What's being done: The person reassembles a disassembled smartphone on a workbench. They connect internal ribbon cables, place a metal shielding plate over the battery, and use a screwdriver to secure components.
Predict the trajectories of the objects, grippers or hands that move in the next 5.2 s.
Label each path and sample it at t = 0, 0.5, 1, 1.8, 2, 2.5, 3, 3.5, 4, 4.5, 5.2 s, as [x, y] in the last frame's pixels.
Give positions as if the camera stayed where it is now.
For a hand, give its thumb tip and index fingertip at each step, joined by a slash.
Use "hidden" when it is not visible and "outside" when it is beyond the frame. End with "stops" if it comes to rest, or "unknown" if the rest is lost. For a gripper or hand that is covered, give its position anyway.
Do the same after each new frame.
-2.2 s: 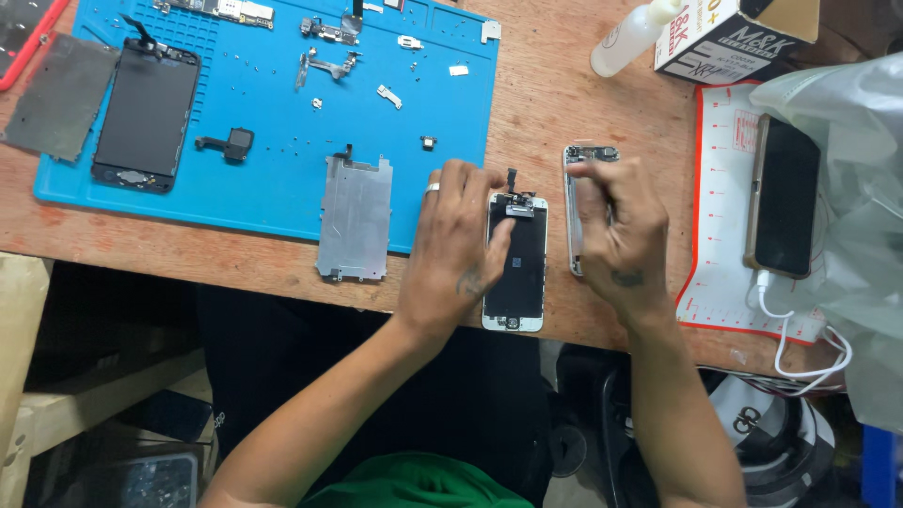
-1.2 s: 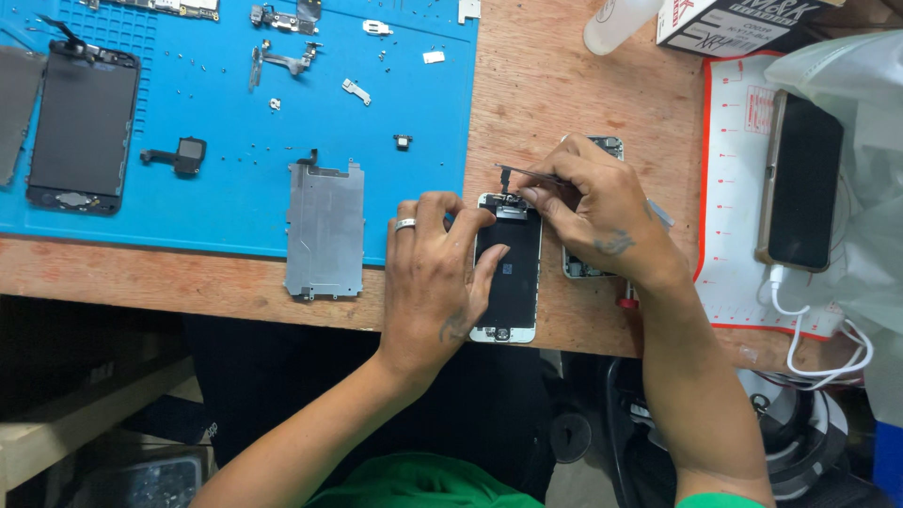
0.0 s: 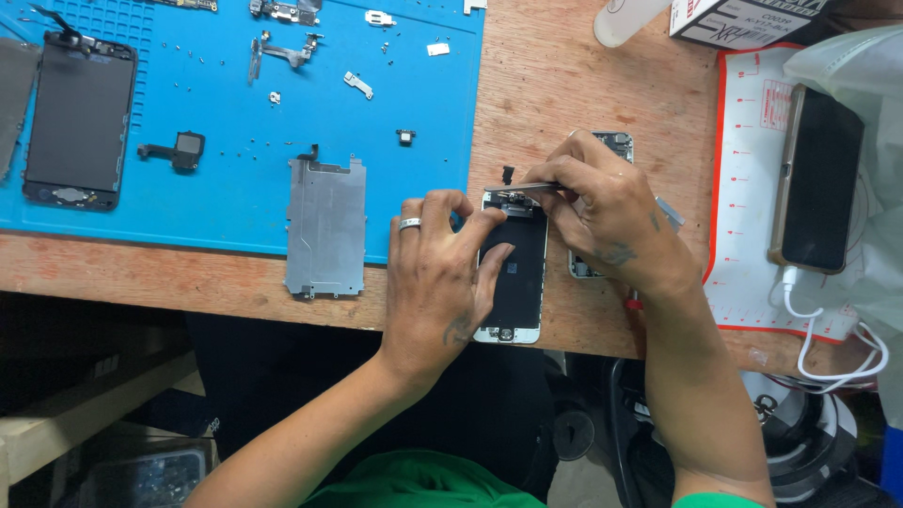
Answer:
thin metal pry tool: [533, 188] [526, 194] [523, 201] [620, 136] [647, 176] [593, 210] [583, 207] [589, 205] [593, 199] [602, 202] [645, 111]
left hand: [507, 252]/[498, 215] [503, 253]/[478, 216] [468, 208]/[493, 154] [494, 183]/[502, 174] [494, 184]/[501, 174] [494, 182]/[499, 177] [494, 186]/[499, 182] [500, 193]/[502, 190] [500, 189]/[500, 187] [501, 190]/[501, 188] [482, 194]/[499, 159]
right hand: [546, 191]/[528, 179] [540, 193]/[521, 183] [534, 200]/[518, 189] [595, 154]/[585, 156] [604, 180]/[590, 177] [542, 209]/[549, 200] [535, 208]/[541, 200] [539, 207]/[546, 201] [541, 203]/[547, 194] [549, 204]/[555, 195] [587, 146]/[643, 81]

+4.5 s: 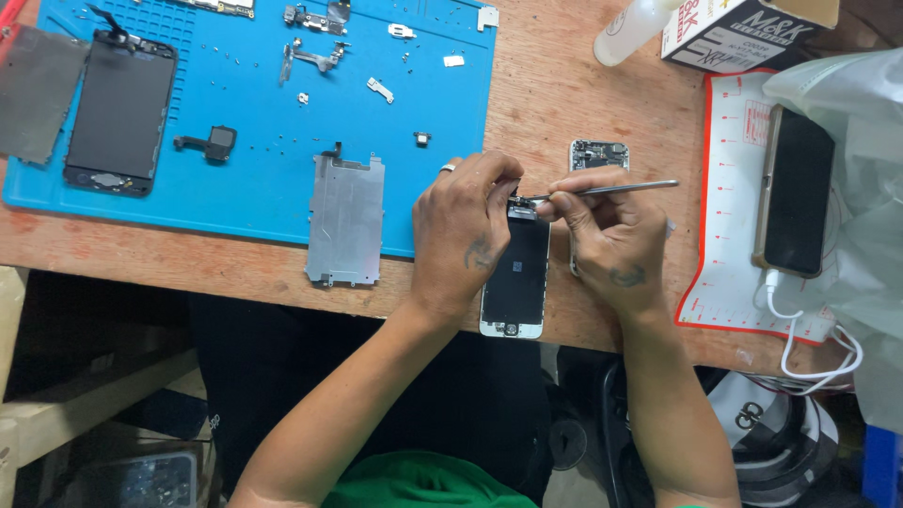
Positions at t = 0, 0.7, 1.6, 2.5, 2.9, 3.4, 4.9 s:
thin metal pry tool: [610, 189] [649, 108] [619, 141] [629, 145] stops
left hand: [515, 177]/[515, 176] [496, 182]/[513, 149] [515, 214]/[510, 202] [507, 203]/[513, 196] [507, 204]/[513, 197] [514, 213]/[514, 199] [511, 217]/[499, 207]
right hand: [558, 194]/[564, 186] [594, 141]/[646, 83] [607, 163]/[626, 136] [539, 214]/[537, 196] [536, 215]/[536, 205] [535, 215]/[534, 200] [526, 217]/[525, 197]

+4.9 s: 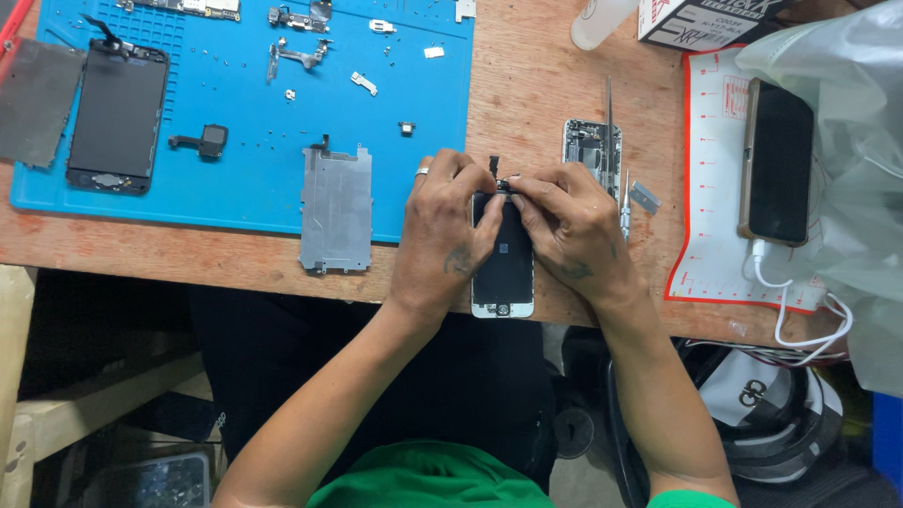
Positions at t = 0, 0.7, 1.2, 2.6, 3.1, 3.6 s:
left hand: [501, 200]/[489, 190] [499, 210]/[490, 206] [498, 209]/[489, 207] [499, 212]/[491, 209] [502, 211]/[491, 209] [499, 211]/[493, 202]
right hand: [515, 199]/[513, 180] [509, 173]/[506, 158] [519, 184]/[522, 166] [513, 196]/[510, 178] stops

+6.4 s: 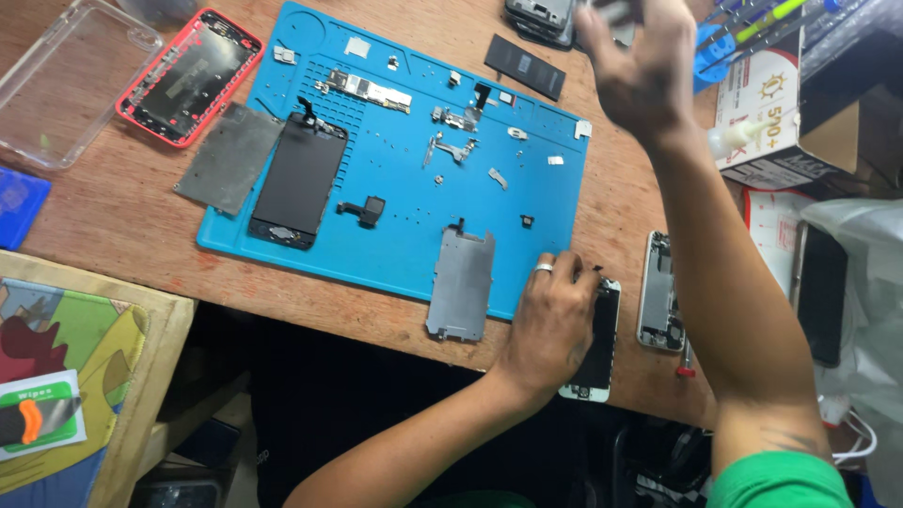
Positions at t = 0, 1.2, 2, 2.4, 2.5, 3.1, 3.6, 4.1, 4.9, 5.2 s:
left hand: [578, 297]/[591, 277] [593, 297]/[594, 279] [595, 298]/[590, 285] [596, 297]/[591, 285] [596, 297]/[593, 285] [596, 298]/[594, 286] [595, 297]/[587, 288] [593, 299]/[586, 287] [592, 290]/[577, 292] [586, 286]/[577, 277]
right hand: [586, 34]/[603, 2] [605, 286]/[603, 273] [610, 297]/[617, 292] [609, 293]/[607, 278] [608, 293]/[604, 279] [609, 301]/[603, 285] [613, 305]/[598, 286] [616, 303]/[599, 283] [604, 305]/[599, 284] [603, 304]/[599, 284]

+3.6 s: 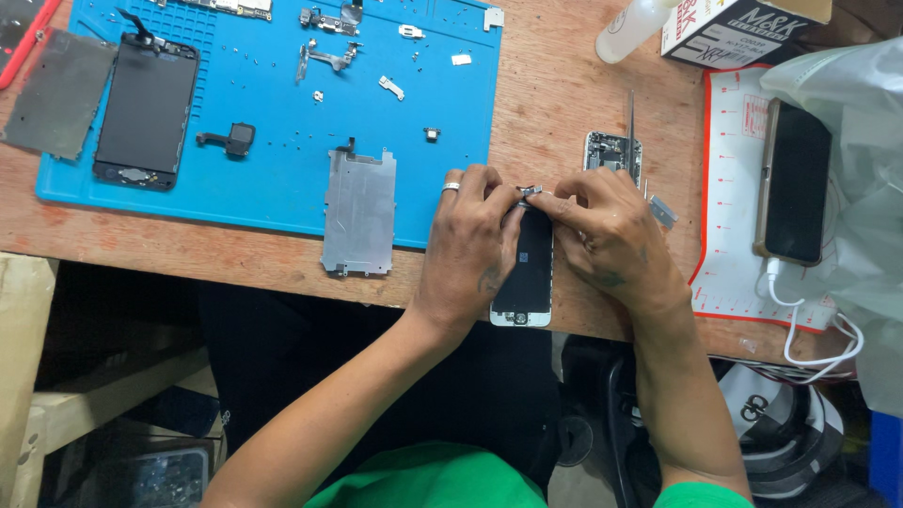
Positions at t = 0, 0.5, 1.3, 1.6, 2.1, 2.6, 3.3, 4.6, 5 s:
left hand: [524, 211]/[515, 201] [520, 212]/[510, 199] [519, 202]/[503, 206] [513, 199]/[502, 190] [517, 199]/[508, 191] [513, 184]/[507, 188] [515, 191]/[511, 179] [517, 202]/[510, 197] [504, 208]/[513, 191]
right hand: [554, 220]/[530, 198] [556, 217]/[529, 195] [541, 220]/[530, 196] stops

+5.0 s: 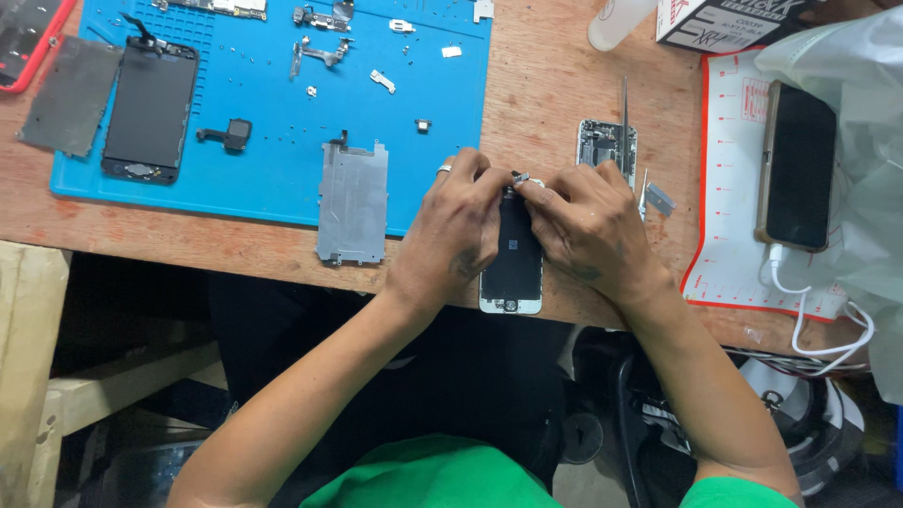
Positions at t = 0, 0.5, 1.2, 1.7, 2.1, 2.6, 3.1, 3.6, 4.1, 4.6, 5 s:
left hand: [496, 199]/[505, 181] [505, 197]/[500, 182] [503, 199]/[497, 182] [518, 174]/[501, 179] [509, 181]/[498, 185] [502, 208]/[496, 177] [494, 194]/[495, 155] [519, 202]/[526, 171] [521, 187]/[507, 189] [500, 193]/[499, 181] [503, 192]/[502, 185]

